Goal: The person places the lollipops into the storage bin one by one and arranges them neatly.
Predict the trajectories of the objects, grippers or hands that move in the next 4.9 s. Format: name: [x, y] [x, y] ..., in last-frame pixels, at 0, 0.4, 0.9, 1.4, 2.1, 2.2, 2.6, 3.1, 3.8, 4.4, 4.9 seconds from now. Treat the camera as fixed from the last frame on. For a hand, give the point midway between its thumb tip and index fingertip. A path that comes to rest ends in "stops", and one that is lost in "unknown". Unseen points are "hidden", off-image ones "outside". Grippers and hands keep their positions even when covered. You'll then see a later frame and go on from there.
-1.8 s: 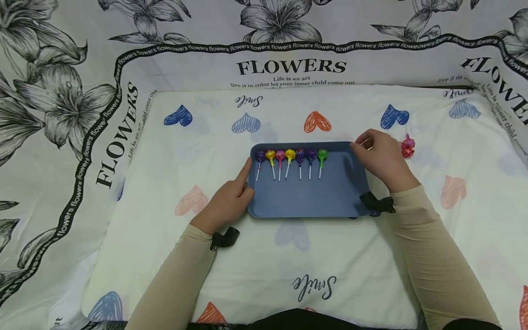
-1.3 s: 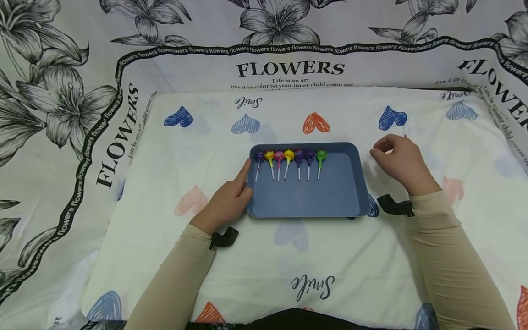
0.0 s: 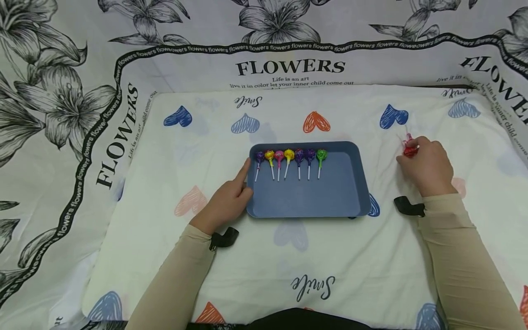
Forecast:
red lollipop: [408, 150] [405, 146] [405, 134] [396, 130] [367, 141] [360, 144] [347, 148] [336, 155] [332, 158] stops
right hand: [403, 153] [403, 147] [404, 130] [398, 127] [367, 135] [360, 138] [345, 142] [333, 149] [329, 152] stops

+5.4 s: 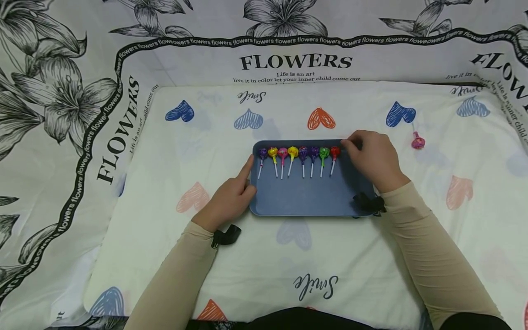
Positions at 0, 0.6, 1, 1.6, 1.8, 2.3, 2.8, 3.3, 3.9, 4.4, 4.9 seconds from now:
right hand: [340, 143] [354, 138] [372, 137] [396, 138] [403, 139] [411, 140] [412, 142] [413, 137] [415, 131] [413, 133] [408, 127]

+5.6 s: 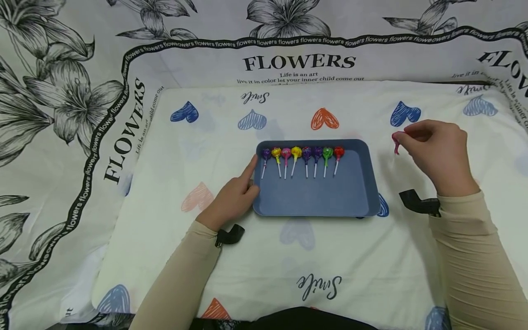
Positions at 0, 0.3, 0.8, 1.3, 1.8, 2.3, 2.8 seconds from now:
pink lollipop: [397, 141] [385, 143] [369, 147] [356, 152] [353, 155] stops
right hand: [396, 133] [383, 135] [368, 138] [354, 145] [349, 148] [349, 153] [350, 153]

